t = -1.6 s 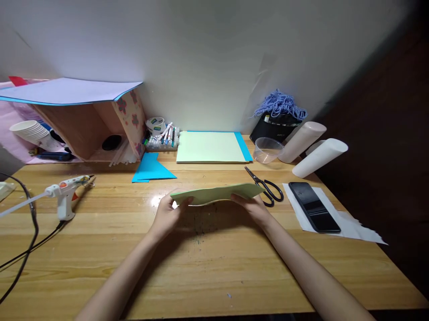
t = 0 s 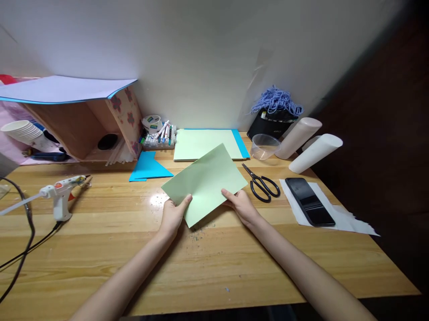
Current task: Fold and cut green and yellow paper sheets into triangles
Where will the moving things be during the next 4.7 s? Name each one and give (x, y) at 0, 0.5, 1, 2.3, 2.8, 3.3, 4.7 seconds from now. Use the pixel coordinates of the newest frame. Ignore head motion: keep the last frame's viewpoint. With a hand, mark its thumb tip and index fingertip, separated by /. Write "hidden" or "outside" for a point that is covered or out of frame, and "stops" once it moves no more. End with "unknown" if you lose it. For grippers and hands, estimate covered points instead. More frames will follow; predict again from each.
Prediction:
light green paper sheet: (205, 184) (212, 202) (215, 208) (221, 188) (221, 189) (219, 190) (213, 211)
left hand: (191, 196)/(189, 192) (190, 200)/(188, 185) (195, 204)/(197, 188) (203, 193)/(203, 185) (203, 195)/(203, 188) (207, 196)/(204, 189) (200, 200)/(198, 181)
right hand: (223, 190)/(220, 185) (226, 192)/(228, 193) (226, 193)/(222, 189) (230, 192)/(227, 184) (228, 193)/(225, 186) (230, 191)/(226, 185) (222, 200)/(211, 198)

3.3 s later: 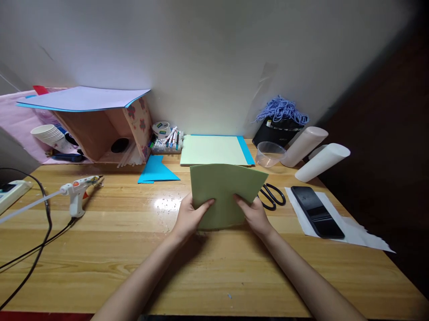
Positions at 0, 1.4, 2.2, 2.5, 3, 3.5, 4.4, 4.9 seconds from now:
light green paper sheet: (224, 194) (217, 216) stops
left hand: (212, 199)/(210, 193) (205, 204)/(204, 185) (199, 201)/(203, 185) (201, 201)/(204, 186) (203, 201)/(204, 185) (204, 201)/(205, 186) (205, 201)/(206, 185) (216, 206)/(213, 188)
right hand: (235, 196)/(231, 190) (227, 205)/(216, 202) (222, 212)/(215, 212) (221, 212)/(215, 212) (222, 212)/(215, 213) (222, 210)/(216, 208) (225, 205)/(216, 201) (231, 203)/(223, 202)

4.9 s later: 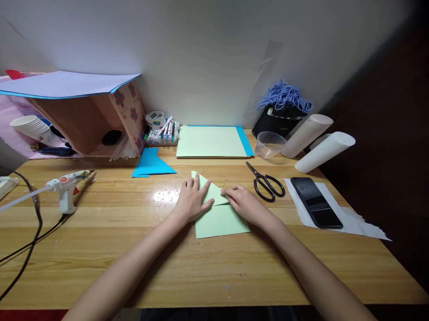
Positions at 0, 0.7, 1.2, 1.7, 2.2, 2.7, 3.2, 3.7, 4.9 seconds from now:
light green paper sheet: (216, 210) (223, 211) (217, 210) (216, 210) (218, 214) (219, 214) (210, 206) (222, 225) (231, 204)
left hand: (214, 199)/(211, 181) (222, 204)/(222, 191) (205, 180)/(201, 172) (206, 181)/(203, 172) (221, 191)/(220, 193) (221, 190)/(220, 193) (208, 180)/(208, 184) (209, 191)/(208, 198) unknown
right hand: (229, 196)/(221, 195) (241, 203)/(236, 206) (240, 206)/(237, 209) (227, 197)/(229, 194) (226, 193)/(228, 196) (231, 195)/(236, 198) (233, 192)/(228, 188) (234, 194)/(231, 198) (244, 186)/(242, 186)

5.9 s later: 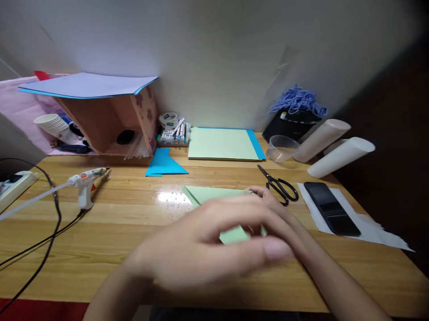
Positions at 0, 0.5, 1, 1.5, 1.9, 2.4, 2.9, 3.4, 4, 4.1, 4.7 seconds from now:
light green paper sheet: (218, 195) (232, 190) (224, 152) (219, 145) (232, 156) (231, 155) (231, 155) (229, 156) (228, 156) (228, 156) (231, 163)
black scissors: (277, 185) (272, 184) (267, 183) (247, 208) (250, 208) (249, 208) (250, 206) (247, 206) stops
left hand: (249, 232)/(256, 222) (222, 186)/(213, 191) (209, 161)/(207, 162) (206, 156)/(203, 158) (217, 166)/(215, 165) (217, 164)/(215, 165) (217, 165)/(215, 164) (216, 164)/(214, 164) (215, 164)/(212, 164) (215, 164)/(212, 163) (220, 169)/(217, 168)
right hand: (245, 195)/(246, 199) (274, 177)/(270, 181) (269, 188)/(272, 186) (254, 200)/(237, 211) (252, 197)/(240, 212) (253, 199)/(240, 213) (253, 199)/(243, 212) (248, 201)/(243, 213) (242, 201)/(241, 212) (244, 203)/(240, 212) (243, 200)/(239, 212)

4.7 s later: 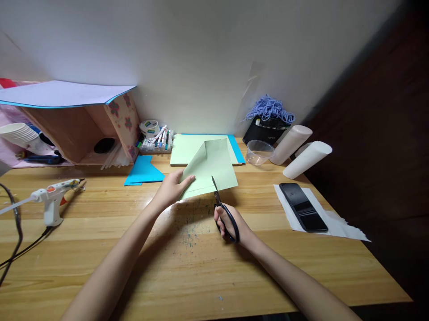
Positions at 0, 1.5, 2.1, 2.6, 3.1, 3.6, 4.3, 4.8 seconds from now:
light green paper sheet: (206, 169) (210, 180) (210, 179) (212, 182) (212, 182) (201, 193) (203, 195) (205, 199)
left hand: (195, 177)/(194, 175) (201, 183)/(202, 183) (202, 183)/(203, 183) (205, 186)/(206, 186) (204, 187)/(205, 186) (199, 177)/(196, 188) (202, 181)/(196, 192) (204, 183)/(201, 194)

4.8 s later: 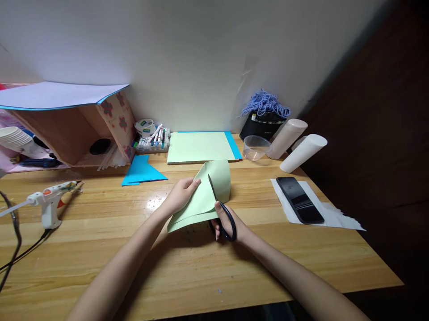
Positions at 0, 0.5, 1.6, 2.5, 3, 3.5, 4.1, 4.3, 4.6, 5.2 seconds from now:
light green paper sheet: (202, 196) (201, 197) (202, 202) (199, 216) (200, 218) (199, 219) (196, 213) (195, 214) (203, 203) (210, 184)
black scissors: (220, 209) (219, 208) (222, 205) (218, 210) (218, 209) (218, 208) (227, 198) (223, 201) (237, 190) (254, 183)
left hand: (201, 180)/(197, 191) (202, 180)/(199, 191) (205, 182)/(204, 193) (205, 180)/(203, 195) (207, 181)/(205, 196) (208, 182)/(205, 197) (198, 176)/(192, 190) (195, 176)/(192, 190) (206, 184)/(206, 193) (215, 202)/(214, 208)
right hand: (215, 202)/(212, 220) (213, 202)/(212, 217) (218, 201)/(215, 217) (213, 206)/(209, 225) (216, 206)/(205, 220) (214, 207)/(209, 219) (224, 192)/(220, 206) (211, 207)/(217, 208) (219, 194)/(227, 198) (238, 179)/(242, 185)

